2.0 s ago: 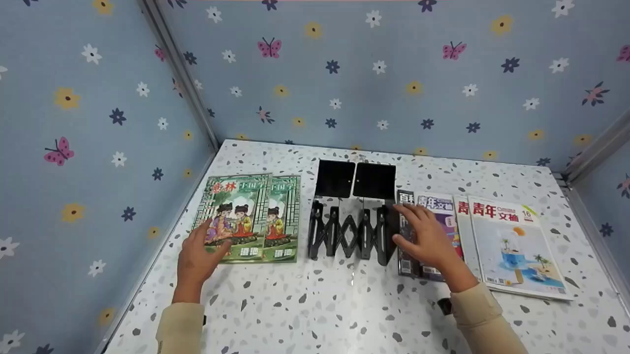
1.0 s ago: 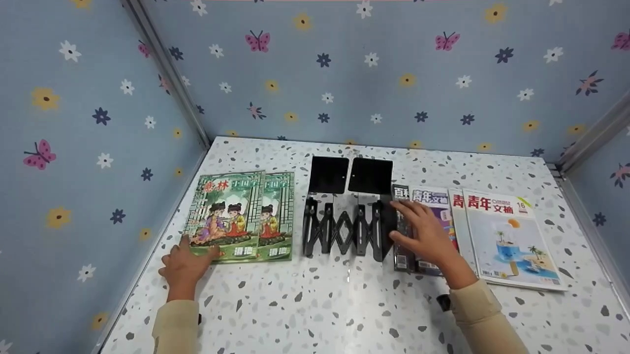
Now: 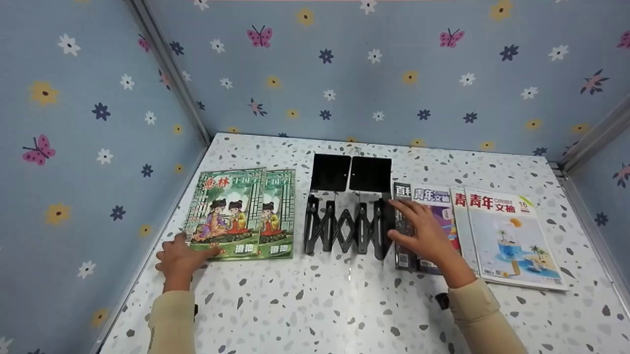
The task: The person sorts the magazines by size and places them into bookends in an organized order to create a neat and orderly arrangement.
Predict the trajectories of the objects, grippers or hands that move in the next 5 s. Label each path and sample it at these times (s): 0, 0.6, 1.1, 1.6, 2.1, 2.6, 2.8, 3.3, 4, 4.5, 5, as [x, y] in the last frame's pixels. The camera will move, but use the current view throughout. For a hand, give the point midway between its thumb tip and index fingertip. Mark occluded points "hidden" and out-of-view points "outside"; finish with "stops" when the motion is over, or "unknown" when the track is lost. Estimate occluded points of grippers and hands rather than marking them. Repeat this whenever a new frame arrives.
green illustrated magazine: [225, 213] [225, 212] [225, 212] [224, 213] [225, 214] [227, 216] [227, 217] [229, 212] [233, 182] [245, 155] [291, 143]
left hand: [196, 237] [196, 235] [194, 231] [186, 226] [189, 220] [186, 219] [185, 216] [193, 206] [207, 199] [225, 197] [267, 200]

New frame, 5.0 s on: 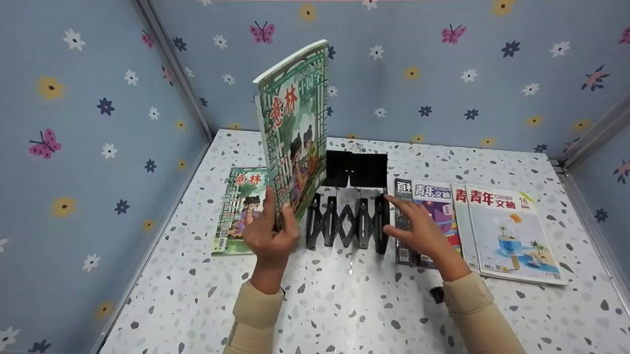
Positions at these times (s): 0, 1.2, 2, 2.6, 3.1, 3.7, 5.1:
green illustrated magazine: [294, 138] [326, 166] [337, 174] [325, 172] [337, 174] [346, 177] [349, 185]
left hand: [270, 193] [310, 203] [324, 208] [320, 214] [324, 215] [331, 219] [337, 225]

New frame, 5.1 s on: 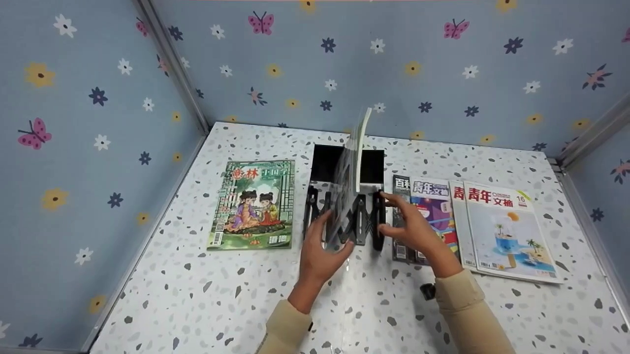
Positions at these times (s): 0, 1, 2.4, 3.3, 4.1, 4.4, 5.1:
left hand: [334, 221] [268, 221] [219, 222] [221, 225] stops

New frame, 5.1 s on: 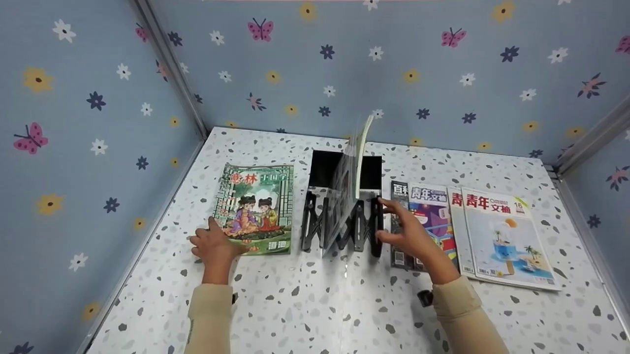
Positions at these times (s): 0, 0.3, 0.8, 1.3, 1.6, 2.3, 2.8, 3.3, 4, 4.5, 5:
green illustrated magazine: [252, 208] [252, 208] [253, 208] [254, 208] [255, 208] [257, 209] [257, 203] [257, 183] [266, 139] [311, 134] [331, 163]
left hand: [222, 227] [222, 226] [213, 217] [214, 211] [214, 209] [214, 205] [217, 200] [225, 193] [243, 191] [285, 195] [307, 209]

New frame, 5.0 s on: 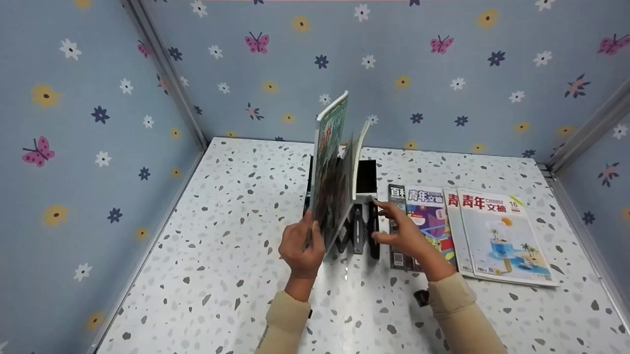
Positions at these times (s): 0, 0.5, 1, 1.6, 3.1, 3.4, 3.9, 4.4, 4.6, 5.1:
green illustrated magazine: [328, 167] [330, 177] [339, 181] [341, 186] [341, 183] [342, 183] [344, 185] [344, 188] stops
left hand: [307, 212] [310, 218] [319, 218] [317, 226] [320, 228] [323, 228] [324, 233] [324, 234] [307, 228] [299, 199]
right hand: [367, 213] [367, 213] [367, 213] [367, 214] [367, 214] [368, 214] [368, 214] [368, 213] [369, 212] [384, 213]

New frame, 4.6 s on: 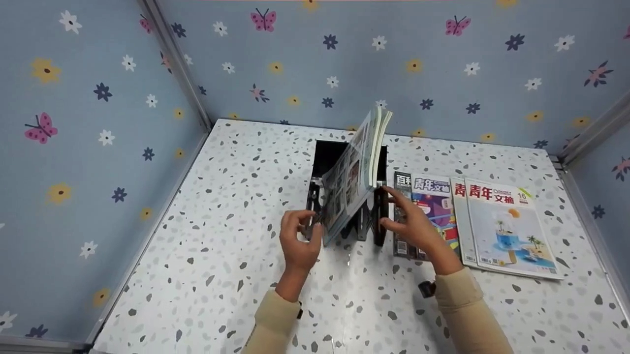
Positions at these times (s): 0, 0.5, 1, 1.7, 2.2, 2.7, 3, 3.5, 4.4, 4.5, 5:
left hand: [311, 213] [303, 183] stops
right hand: [374, 199] [389, 200] [398, 222] [410, 237] [410, 238] [411, 237] [410, 232] [409, 229] [417, 215] [416, 213] [423, 203]

